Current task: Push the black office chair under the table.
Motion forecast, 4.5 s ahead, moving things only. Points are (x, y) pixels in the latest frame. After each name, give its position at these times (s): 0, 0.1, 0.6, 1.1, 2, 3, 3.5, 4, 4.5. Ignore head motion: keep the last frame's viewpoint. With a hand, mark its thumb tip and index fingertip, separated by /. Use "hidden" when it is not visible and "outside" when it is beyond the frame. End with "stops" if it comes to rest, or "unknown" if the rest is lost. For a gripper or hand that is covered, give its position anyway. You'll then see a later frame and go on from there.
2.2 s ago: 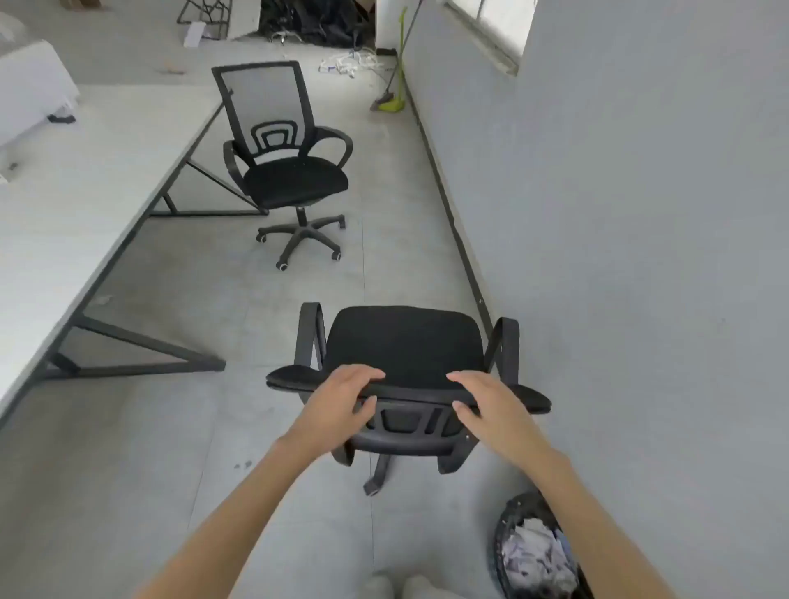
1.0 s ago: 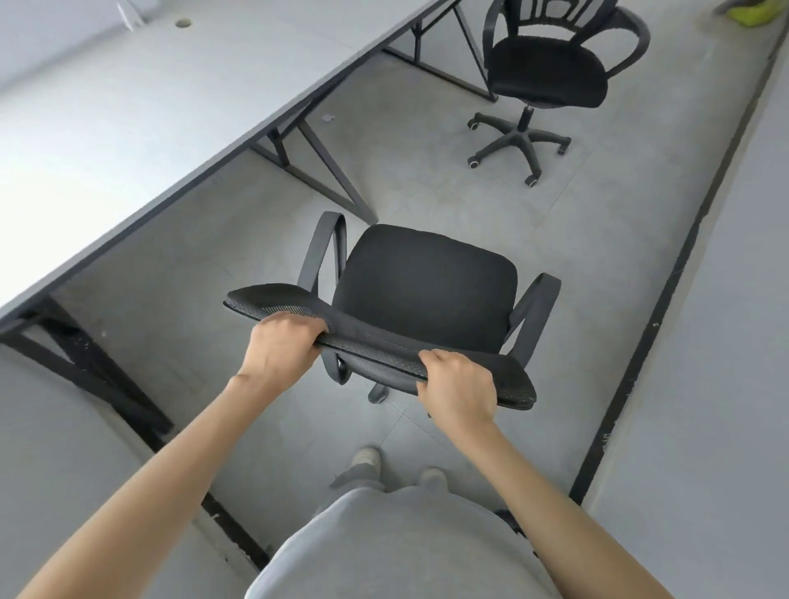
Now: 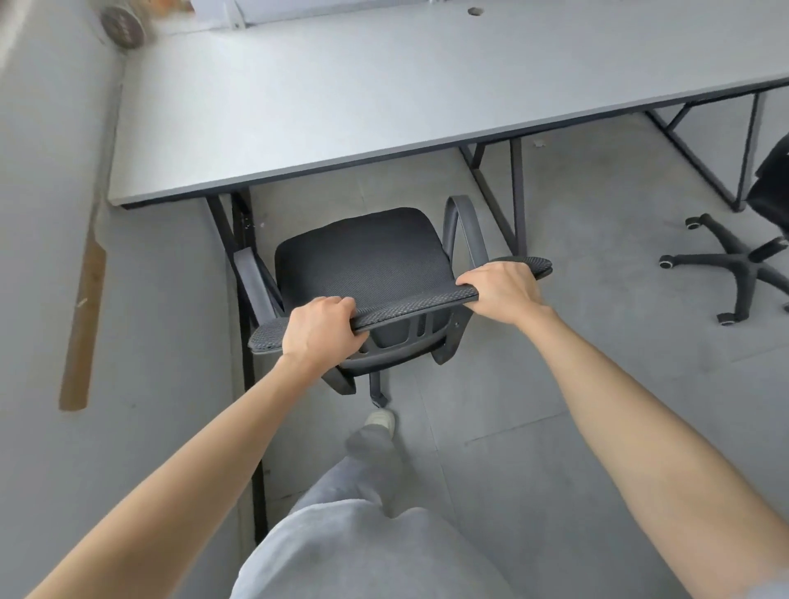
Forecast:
black mesh office chair: (376, 296) (364, 283) (328, 259) (325, 259) (310, 267) stops
left hand: (365, 325)/(347, 320) (346, 300)/(330, 296) (286, 223)/(276, 218) (288, 209)/(279, 206) (490, 242)/(507, 244) outside outside outside outside
right hand: (465, 295)/(461, 291) (444, 270)/(443, 271) (371, 192)/(364, 187) (365, 173)/(358, 166) (540, 344)/(556, 324) outside outside outside outside

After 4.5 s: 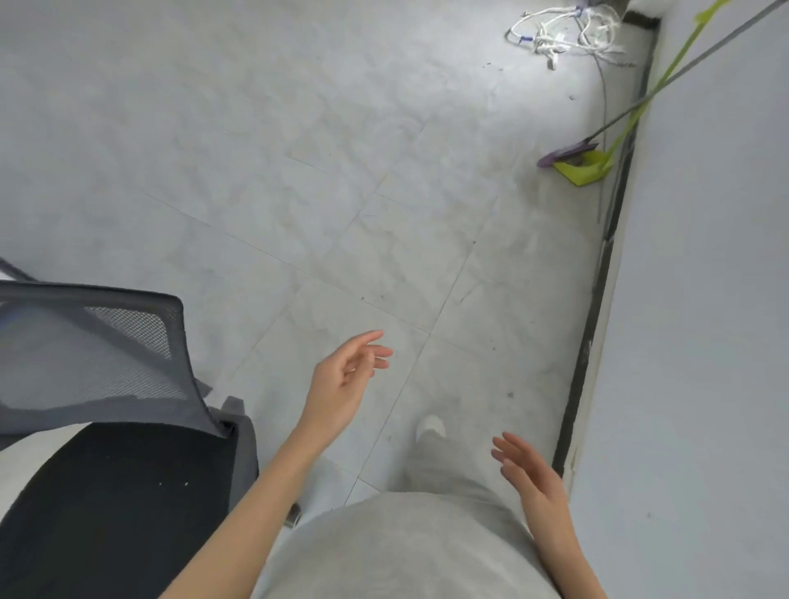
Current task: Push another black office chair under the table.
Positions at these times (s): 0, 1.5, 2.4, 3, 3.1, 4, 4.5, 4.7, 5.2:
black mesh office chair: (117, 457) (137, 497) (164, 512) (132, 550) (117, 566) outside outside outside outside
left hand: (372, 352)/(388, 335) (66, 267)/(28, 281) (194, 363)/(177, 367) (173, 499)/(155, 511) (156, 541)/(136, 553) outside outside outside outside
right hand: (501, 464)/(495, 436) (32, 198)/(5, 203) (101, 300)/(91, 318) (145, 374)/(120, 385) (138, 400)/(113, 410) outside outside outside outside

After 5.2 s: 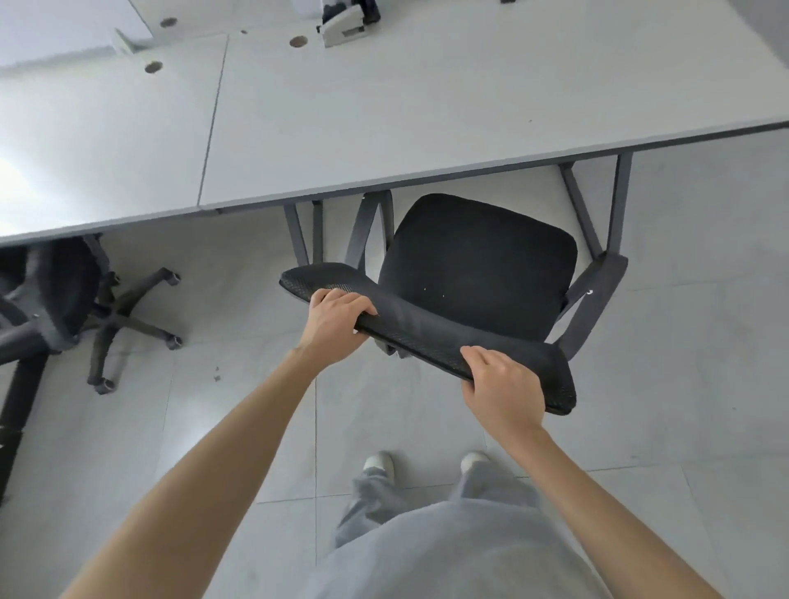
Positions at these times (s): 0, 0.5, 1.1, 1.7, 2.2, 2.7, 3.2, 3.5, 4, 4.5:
black mesh office chair: (456, 299) (415, 241) (412, 232) (453, 251) stops
left hand: (365, 325)/(373, 311) (328, 241)/(341, 232) (365, 241)/(370, 232) (393, 334)/(411, 335) (690, 410)/(718, 420) outside outside outside outside outside
right hand: (471, 386)/(470, 361) (406, 312)/(409, 299) (450, 283)/(459, 270) (466, 404)/(481, 387) (685, 560)/(711, 545) outside outside outside outside outside

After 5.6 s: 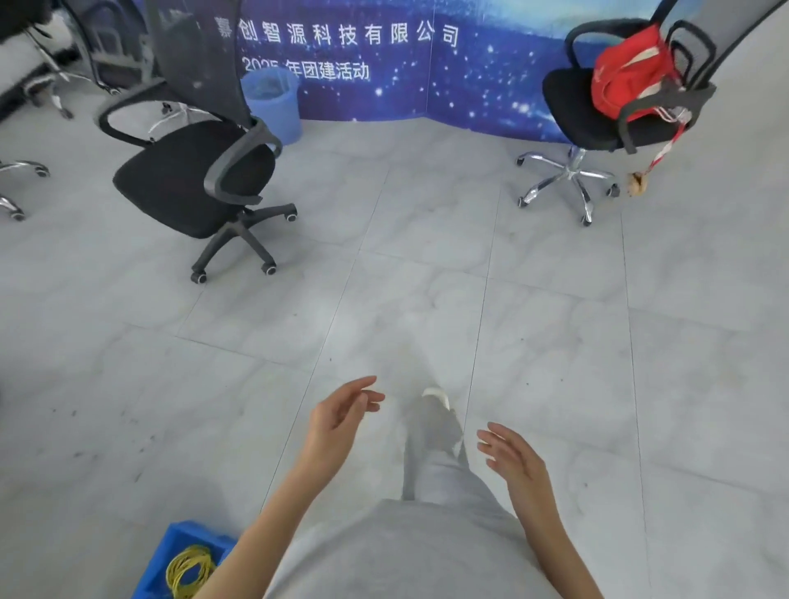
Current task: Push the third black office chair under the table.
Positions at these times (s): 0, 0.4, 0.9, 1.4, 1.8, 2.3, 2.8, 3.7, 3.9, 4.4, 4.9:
black mesh office chair: (200, 154) (200, 154) (200, 154) (200, 154) (200, 154) (201, 149) (211, 156) (180, 150) (167, 161) (124, 206) (61, 270)
left hand: (361, 396)/(378, 380) (363, 234)/(374, 217) (376, 42)/(383, 30) (362, 18)/(363, 6) outside outside (219, 2)/(216, 11) (173, 6)/(175, 16) (158, 23)/(158, 33) (105, 77)/(105, 85) (48, 157)/(42, 163)
right hand: (490, 448)/(482, 429) (460, 175)/(451, 167) (456, 87)/(450, 82) outside outside outside outside outside/(131, 9) (113, 12)/(118, 22) (50, 63)/(53, 76) outside

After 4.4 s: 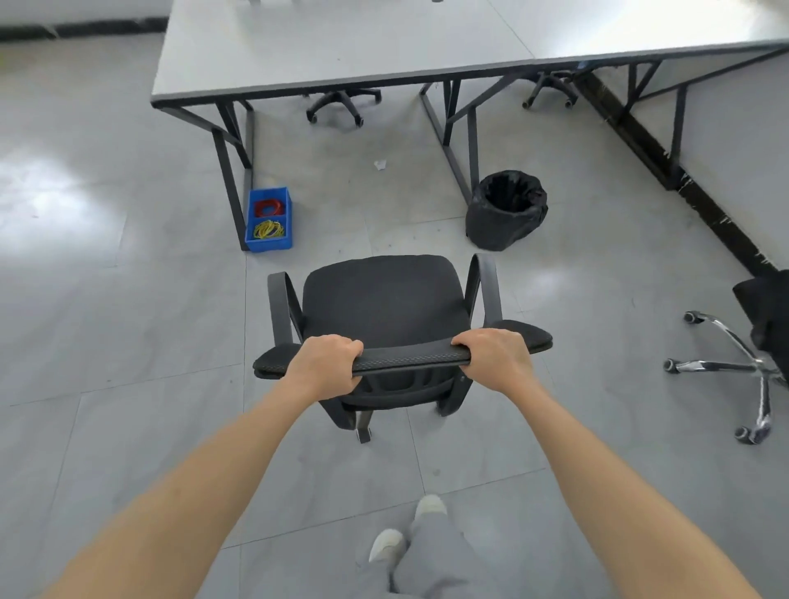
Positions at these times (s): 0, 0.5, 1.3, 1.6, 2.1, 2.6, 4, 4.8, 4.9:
black mesh office chair: (390, 336) (352, 265) (363, 209) (372, 195) (378, 178) (379, 176) (385, 158) stops
left hand: (359, 365)/(353, 356) (307, 239)/(309, 234) (299, 133)/(297, 129) (327, 117)/(321, 114) (349, 81)/(344, 77) (354, 72)/(348, 67) (484, 127)/(494, 125) (762, 263)/(781, 270) outside
right hand: (463, 351)/(451, 343) (399, 225)/(396, 225) (364, 152)/(364, 147) (386, 120)/(386, 118) (401, 77)/(400, 77) (403, 67)/(402, 66) (472, 193)/(483, 188) (787, 341)/outside outside

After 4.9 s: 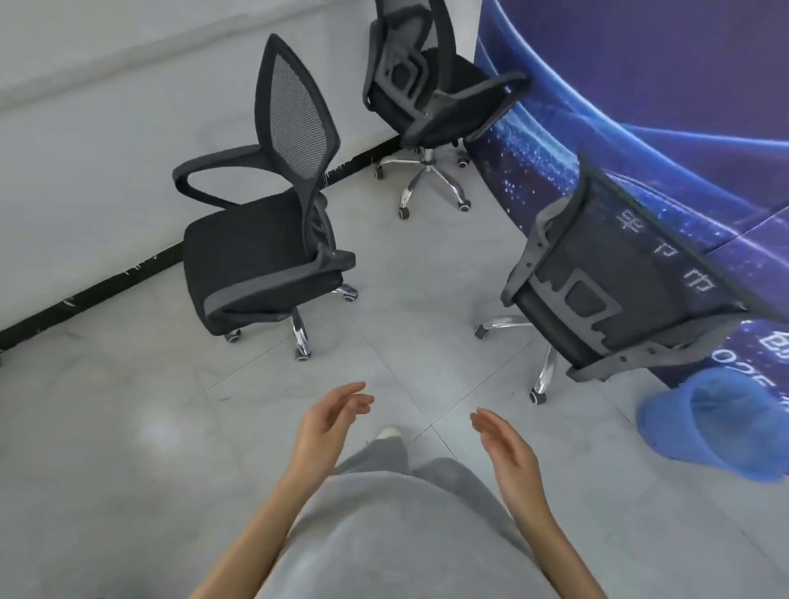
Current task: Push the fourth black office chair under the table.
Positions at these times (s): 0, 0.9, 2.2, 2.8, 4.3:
black office chair with chrome base: (265, 241) (265, 241) (258, 239) (194, 263) outside
left hand: (353, 402)/(368, 389) (345, 103)/(343, 87) (297, 140)/(294, 147) (200, 137)/(204, 149) outside
right hand: (483, 435)/(473, 413) (394, 60)/(380, 53) (276, 96)/(272, 105) (167, 105)/(171, 115) outside

